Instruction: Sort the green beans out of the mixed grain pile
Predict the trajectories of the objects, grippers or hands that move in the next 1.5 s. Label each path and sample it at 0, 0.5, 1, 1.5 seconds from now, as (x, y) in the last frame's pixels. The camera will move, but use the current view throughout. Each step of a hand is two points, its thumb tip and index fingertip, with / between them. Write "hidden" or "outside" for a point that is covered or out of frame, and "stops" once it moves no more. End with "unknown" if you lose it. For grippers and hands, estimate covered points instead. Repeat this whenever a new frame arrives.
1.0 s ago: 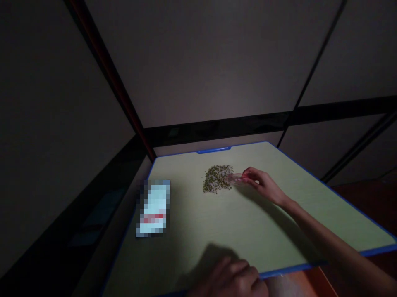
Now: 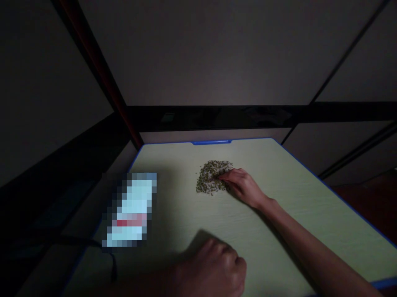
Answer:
clear pink plastic protractor: (218, 177) (216, 185) (221, 194) (238, 205)
pile of mixed grains and beans: (213, 177) (215, 178) (216, 182) (220, 187)
left hand: (237, 279)/(232, 275) (242, 272)/(234, 273) (241, 275)/(235, 275) (239, 278)/(236, 276)
right hand: (227, 181)/(218, 180) (229, 188)/(216, 187) (236, 199)/(222, 196) (256, 212)/(242, 208)

